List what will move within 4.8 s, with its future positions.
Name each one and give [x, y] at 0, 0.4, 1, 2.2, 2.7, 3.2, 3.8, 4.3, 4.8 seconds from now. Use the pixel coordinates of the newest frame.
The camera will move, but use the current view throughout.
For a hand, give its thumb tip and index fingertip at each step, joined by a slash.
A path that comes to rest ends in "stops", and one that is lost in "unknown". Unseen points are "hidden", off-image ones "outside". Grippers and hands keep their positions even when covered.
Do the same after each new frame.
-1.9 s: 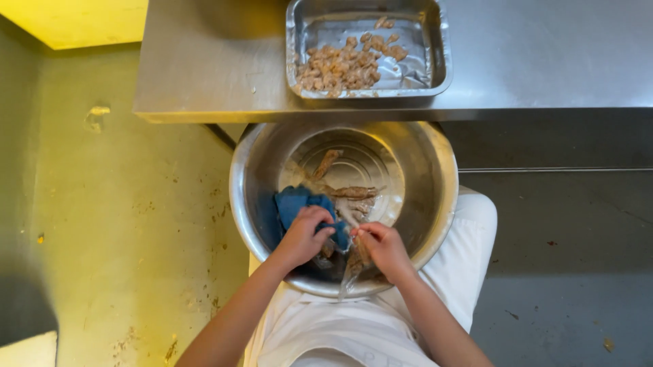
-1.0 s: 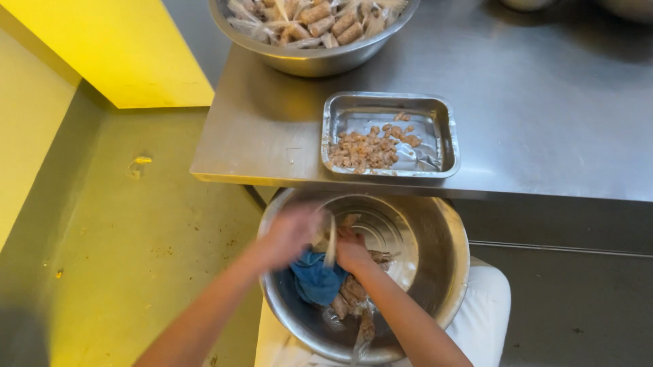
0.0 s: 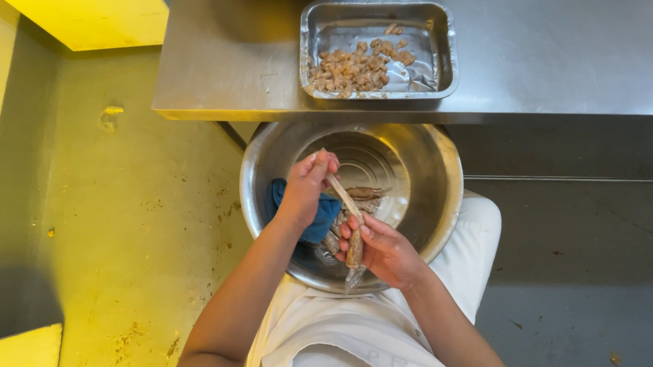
blue cloth: [311, 212] [311, 212] [311, 212] [311, 212] [311, 212] [311, 212] [311, 212] [324, 205] [310, 213]
sausage in clear wrapper: [354, 243] [364, 231] [457, 214] [379, 194] [367, 217] [361, 244] [367, 233] [354, 239] [319, 229]
left hand: [325, 150]/[334, 170] [357, 229]/[367, 207] [408, 148]/[404, 148] [394, 219]/[397, 234] [365, 202]/[367, 191] [358, 240]/[357, 236] [354, 210]/[356, 205] [342, 244]/[339, 215] [296, 210]/[290, 205]
right hand: [360, 227]/[351, 227] [357, 217]/[350, 227] [464, 220]/[449, 233] [404, 185]/[398, 186] [378, 217]/[377, 212] [367, 238]/[370, 230] [361, 221]/[355, 221] [352, 230]/[347, 227] [320, 233]/[316, 237]

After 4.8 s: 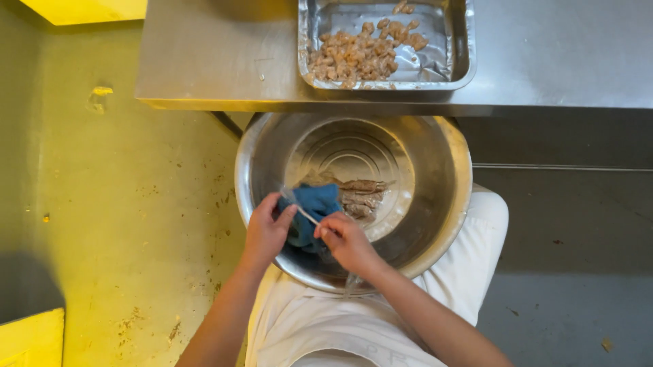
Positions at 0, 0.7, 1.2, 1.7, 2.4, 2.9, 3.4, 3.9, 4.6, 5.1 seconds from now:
blue cloth: [311, 211] [295, 190] stops
sausage in clear wrapper: hidden [371, 183] [366, 237] [361, 212] [380, 197] [386, 209] [382, 214] [345, 198] [354, 221] [357, 218]
left hand: [296, 206]/[289, 201] [335, 181]/[336, 172] [335, 147]/[344, 165] [354, 177]/[364, 198] [269, 108]/[262, 84] [390, 204]/[406, 199] unknown
right hand: [321, 231]/[317, 235] [368, 179]/[366, 180] [368, 213]/[360, 224] [365, 206]/[353, 213] [380, 202]/[374, 202] [396, 190]/[392, 185] [386, 201]/[377, 204] [370, 190]/[366, 197] [367, 229]/[366, 235] [368, 227]/[366, 223]

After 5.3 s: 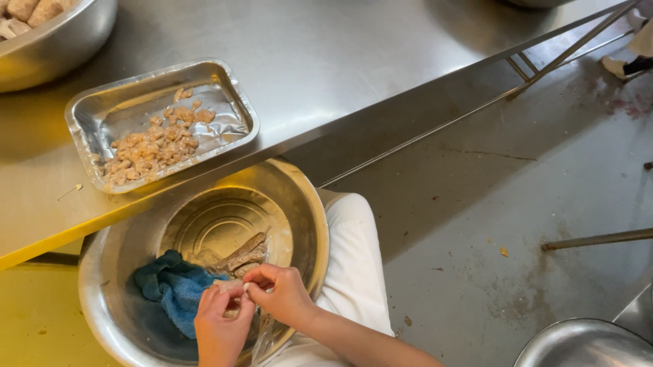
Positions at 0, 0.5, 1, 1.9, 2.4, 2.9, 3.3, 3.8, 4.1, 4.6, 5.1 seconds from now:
blue cloth: [175, 287] [175, 287] [175, 287] [200, 295] [114, 308] stops
sausage in clear wrapper: [233, 287] [240, 300] [224, 280] [218, 273] [230, 279] hidden hidden hidden hidden hidden hidden
sausage in clear wrapper: [265, 328] [265, 328] [265, 328] [265, 328] [265, 328] [245, 294] [235, 312] [243, 282] [261, 267] [267, 248] [225, 281]
left hand: [243, 292]/[243, 291] [242, 302]/[246, 296] [214, 281]/[217, 281] [213, 272]/[209, 268] [226, 302]/[214, 275] [229, 272]/[222, 261] [186, 241]/[205, 253] [235, 285]/[234, 268] [243, 267]/[234, 262] [193, 250]/[169, 218] [216, 267]/[220, 269]
right hand: [249, 286]/[243, 282] [248, 298]/[247, 296] [227, 276]/[221, 271] [227, 273]/[222, 276] [252, 285]/[234, 283] [246, 259]/[243, 267] [228, 281]/[224, 292] [244, 276]/[242, 285] [265, 266]/[265, 274] [270, 249]/[272, 251] [235, 272]/[232, 266]

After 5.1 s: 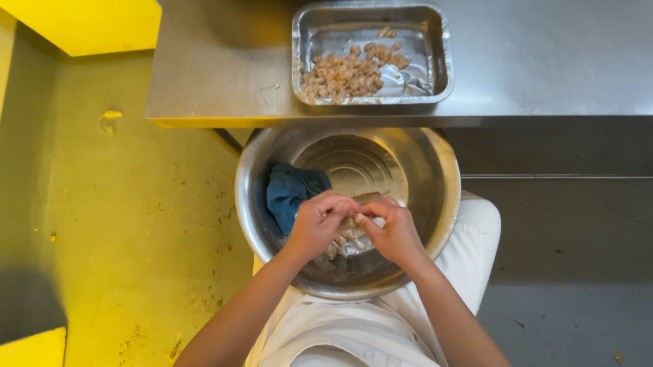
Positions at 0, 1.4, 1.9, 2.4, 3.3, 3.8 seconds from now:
blue cloth: [292, 194] [285, 189] [311, 204] [298, 209] stops
sausage in clear wrapper: [352, 220] [360, 228] [331, 193] [326, 198] hidden hidden
sausage in clear wrapper: hidden hidden hidden hidden [381, 216] [367, 210]
left hand: [352, 205]/[354, 208] [326, 185]/[326, 177] [308, 177]/[315, 174] [326, 228]/[321, 186] [368, 218]/[364, 207] [365, 178]/[365, 201]
right hand: [359, 217]/[359, 211] [363, 209]/[356, 208] [326, 190]/[320, 191] [322, 196]/[319, 190] [381, 190]/[368, 200] [362, 211]/[352, 212]

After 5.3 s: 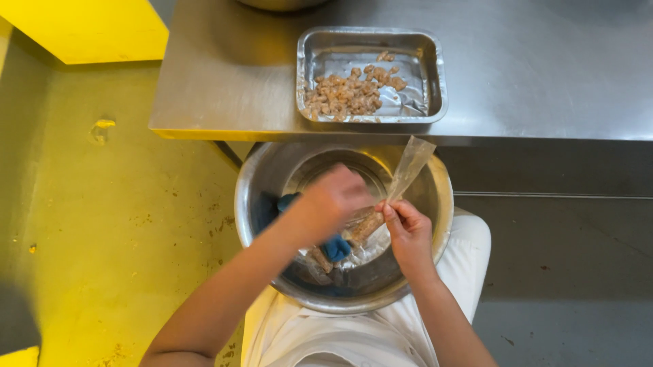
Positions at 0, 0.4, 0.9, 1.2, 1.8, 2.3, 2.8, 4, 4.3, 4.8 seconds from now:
blue cloth: [324, 240] [324, 240] [324, 240] [324, 240] [324, 240] [324, 240] [316, 238] [292, 205] stops
sausage in clear wrapper: [366, 227] [373, 229] [355, 248] [359, 236] [356, 267] [357, 267] [348, 247] hidden hidden hidden
sausage in clear wrapper: hidden hidden hidden hidden hidden hidden hidden [361, 215] [347, 236] [361, 249]
left hand: [359, 195]/[357, 197] [296, 135]/[294, 118] [350, 226]/[353, 238] [354, 232]/[355, 219] [353, 263]/[352, 258] [350, 243]/[349, 242] [340, 250]/[337, 238] [335, 218]/[332, 210] [348, 184]/[357, 189] [318, 196]/[324, 181]
right hand: [382, 208]/[376, 209] [377, 218]/[373, 221] [365, 237]/[364, 234] [365, 240]/[365, 236] [355, 260]/[358, 251] [356, 257]/[349, 258] [345, 247]/[339, 247] [362, 210]/[361, 207] [353, 211]/[347, 212] [357, 235]/[350, 245]

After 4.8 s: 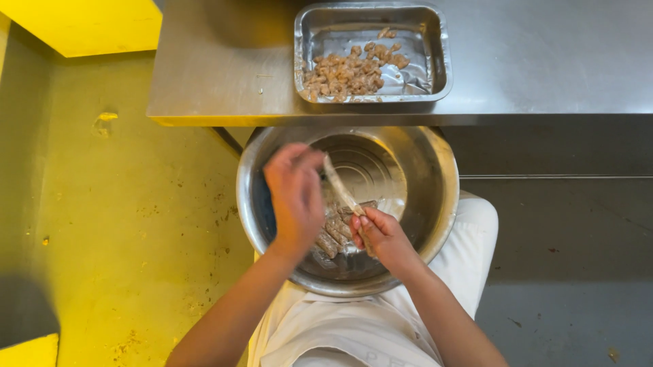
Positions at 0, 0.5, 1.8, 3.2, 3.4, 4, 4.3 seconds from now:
blue cloth: [295, 188] [295, 188] [295, 188] [295, 188] [295, 188] [305, 208] [334, 206]
sausage in clear wrapper: [365, 232] [380, 219] [418, 225] [356, 235] [354, 233] [366, 221] [336, 185]
left hand: [320, 177]/[325, 162] [376, 220]/[372, 213] [293, 135]/[320, 96] [352, 234]/[352, 228] [351, 230]/[349, 230] [322, 195]/[321, 183] [331, 172]/[330, 180]
right hand: [361, 218]/[354, 228] [384, 222]/[381, 226] [418, 227]/[412, 224] [358, 229]/[362, 221] [357, 234]/[355, 226] [363, 201]/[356, 202] [338, 187]/[335, 187]

